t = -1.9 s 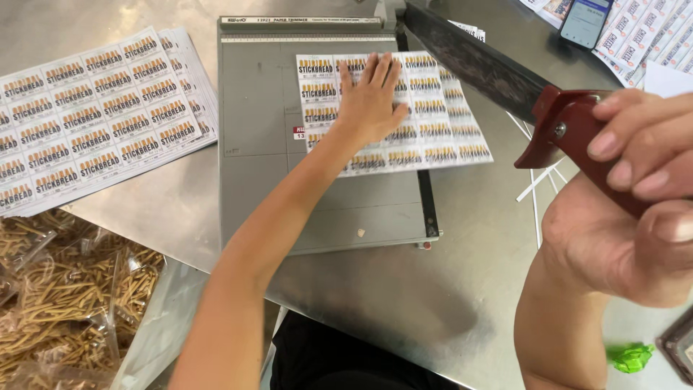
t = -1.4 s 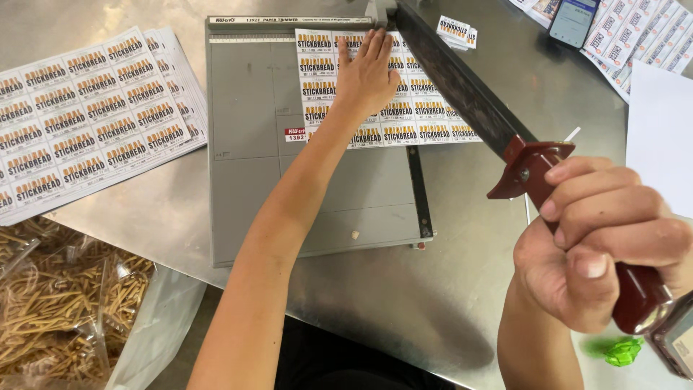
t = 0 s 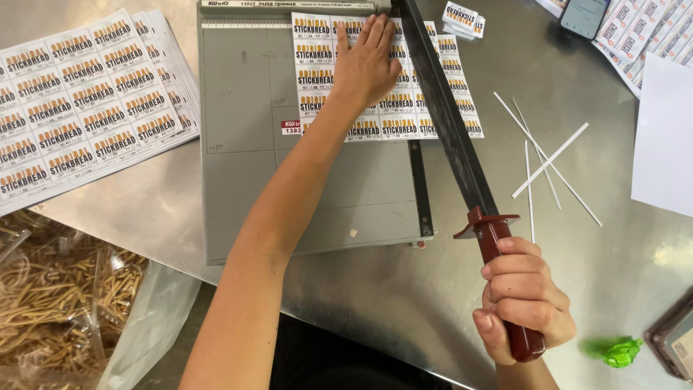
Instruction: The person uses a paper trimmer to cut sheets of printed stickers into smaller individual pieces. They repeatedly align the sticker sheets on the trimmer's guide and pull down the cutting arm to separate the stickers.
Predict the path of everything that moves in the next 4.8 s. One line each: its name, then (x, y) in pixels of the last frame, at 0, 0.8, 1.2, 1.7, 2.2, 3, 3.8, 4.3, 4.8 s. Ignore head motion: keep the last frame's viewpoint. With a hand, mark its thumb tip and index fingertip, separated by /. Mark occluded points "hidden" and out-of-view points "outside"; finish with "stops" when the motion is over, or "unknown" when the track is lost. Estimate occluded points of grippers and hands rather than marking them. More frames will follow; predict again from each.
paper trimmer blade arm with red handle: (468, 173) (455, 176) (452, 175) (449, 177) (446, 178) (557, 124) (521, 147) (510, 154) (495, 165)
Stickbread sticker sheet: (384, 80) (386, 81) (384, 79) (387, 81) (388, 81) (388, 74) (419, 73) stops
left hand: (392, 60)/(387, 21) (396, 62)/(388, 22) (395, 62)/(388, 24) (395, 62)/(389, 21) (396, 62)/(390, 22) (365, 46)/(354, 13) (398, 55)/(389, 17) stops
right hand: (479, 307)/(497, 305) (458, 308)/(473, 314) (459, 294)/(469, 299) (451, 294)/(461, 304) (446, 294)/(455, 305) (667, 247)/(669, 232) (624, 257)/(618, 259) (604, 263)/(610, 263) (557, 296)/(565, 287)

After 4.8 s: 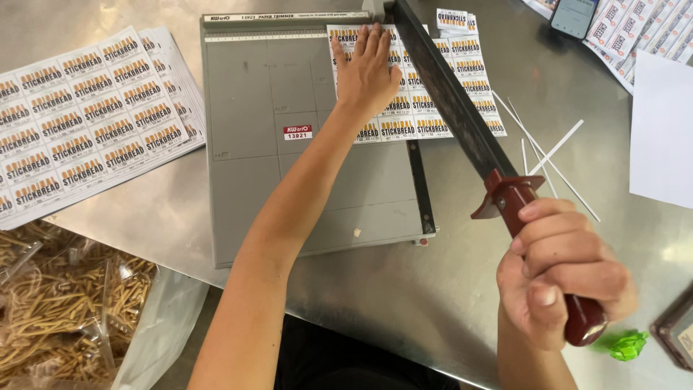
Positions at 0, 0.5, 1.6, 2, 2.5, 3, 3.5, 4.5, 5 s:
paper trimmer blade arm with red handle: (485, 163) (460, 169) (446, 175) (445, 176) (441, 177) (520, 116) (509, 135) (486, 150) (463, 164)
Stickbread sticker sheet: (414, 85) (412, 87) (413, 89) (413, 88) (414, 89) (416, 81) (445, 81) stops
left hand: (393, 66)/(383, 32) (392, 70)/(383, 34) (394, 75)/(384, 37) (392, 74)/(383, 36) (394, 74)/(385, 37) (362, 59)/(349, 18) (394, 63)/(380, 26) (393, 68)/(380, 31) (390, 68)/(379, 32)
right hand: (547, 284)/(556, 276) (483, 299)/(502, 301) (448, 300)/(470, 311) (444, 298)/(464, 312) (445, 299)/(463, 310) (678, 234)/(649, 229) (607, 247)/(600, 244) (557, 270)/(565, 269) (492, 301)/(506, 297)

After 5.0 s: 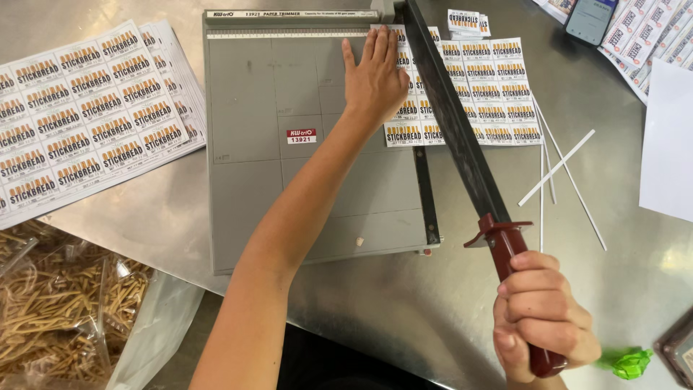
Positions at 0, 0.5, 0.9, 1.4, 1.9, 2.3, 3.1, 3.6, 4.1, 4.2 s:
paper trimmer blade arm with red handle: (476, 182) (463, 183) (459, 182) (454, 181) (449, 181) (448, 182) (540, 175) (621, 148) (633, 149) (627, 145)
Stickbread sticker sheet: (455, 90) (453, 90) (454, 89) (454, 89) (454, 88) (456, 88) (473, 83) (471, 87) (349, 161) (337, 152)
left hand: (399, 70)/(389, 31) (399, 72)/(389, 31) (399, 70)/(388, 32) (399, 71)/(389, 33) (398, 71)/(388, 33) (398, 70)/(388, 32) (412, 56)/(396, 8) (473, 134)/(484, 117) (291, 130)/(304, 87) (318, 145)/(326, 94)
right hand: (504, 330)/(518, 325) (472, 321)/(490, 327) (459, 321)/(480, 329) (449, 317)/(472, 328) (441, 314)/(464, 327) (439, 314)/(461, 328) (600, 332)/(593, 300) outside outside outside

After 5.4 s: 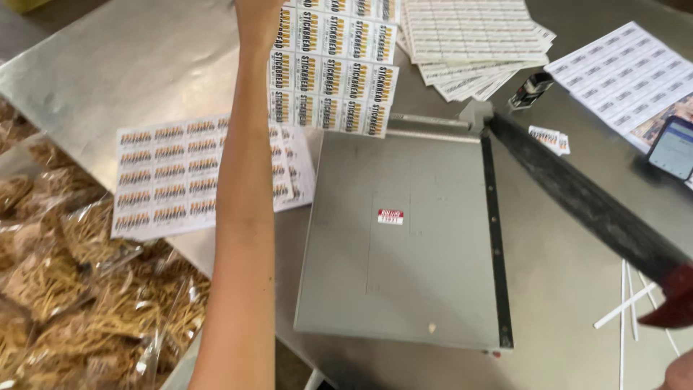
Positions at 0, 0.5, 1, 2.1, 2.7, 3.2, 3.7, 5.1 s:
paper trimmer blade arm with red handle: hidden hidden hidden (663, 292) (635, 296) (607, 290) (569, 288) (533, 285)
Stickbread sticker sheet: (200, 173) (200, 173) (196, 161) (394, 177) (397, 167) stops

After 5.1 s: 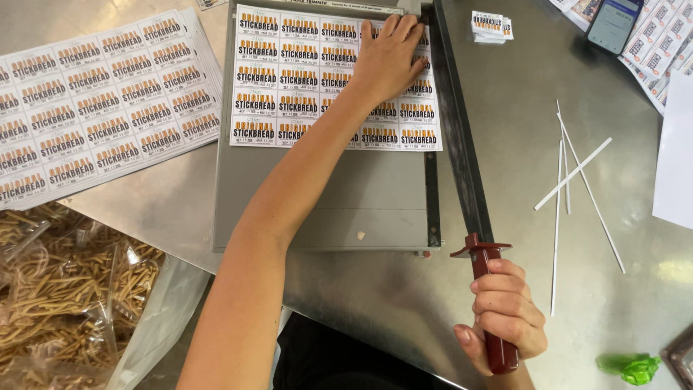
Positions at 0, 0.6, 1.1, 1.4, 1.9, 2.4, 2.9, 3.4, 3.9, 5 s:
paper trimmer blade arm with red handle: (471, 184) (463, 182) (449, 181) (495, 187) (507, 181) (512, 184) (497, 183) (470, 185) (462, 183) (455, 183)
Stickbread sticker sheet: (335, 79) (333, 81) (332, 79) (324, 96) (353, 130) (361, 109) stops
left hand: (424, 61)/(417, 25) (418, 60)/(407, 25) (420, 58)/(404, 23) (415, 97)/(388, 47) (408, 81)/(400, 42) (418, 64)/(413, 26) (417, 64)/(412, 25) (418, 65)/(411, 25) (418, 64)/(412, 28) (416, 60)/(416, 30)
right hand: (458, 323)/(479, 321) (454, 306)/(470, 301) (440, 301)/(448, 301) (511, 315)/(532, 300) (530, 279)/(547, 275) (529, 278)/(546, 276) (501, 282)/(524, 287) (462, 294)/(481, 301) (447, 298)/(465, 308) (442, 304)/(458, 313)

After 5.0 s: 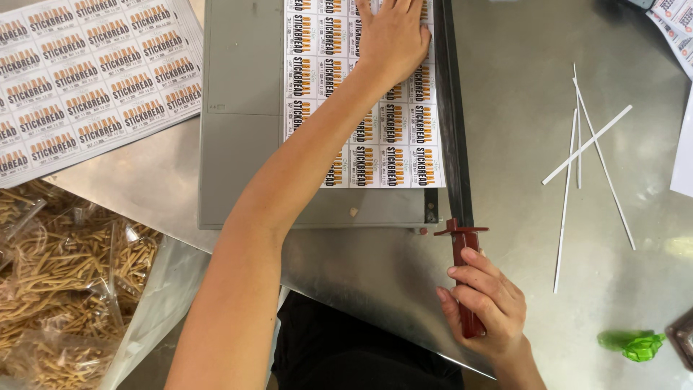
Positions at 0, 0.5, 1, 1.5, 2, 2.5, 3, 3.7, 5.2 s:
paper trimmer blade arm with red handle: (457, 160) (456, 164) (500, 164) (544, 149) (536, 148) (537, 155) (526, 156) (484, 163) (459, 160)
Stickbread sticker sheet: (362, 85) (361, 89) (356, 87) (296, 103) (325, 74) (322, 45) stops
left hand: (420, 27)/outside (422, 28)/outside (421, 34)/outside (416, 35)/outside (416, 59)/(412, 14) (412, 25)/outside (412, 26)/outside (413, 29)/outside (415, 31)/outside
right hand: (439, 286)/(455, 294) (435, 295)/(453, 303) (489, 318)/(534, 296) (552, 277)/(608, 266) (538, 269)/(593, 264) (540, 278)/(592, 267) (523, 278)/(568, 274) (472, 288)/(499, 296) (440, 291)/(455, 303)

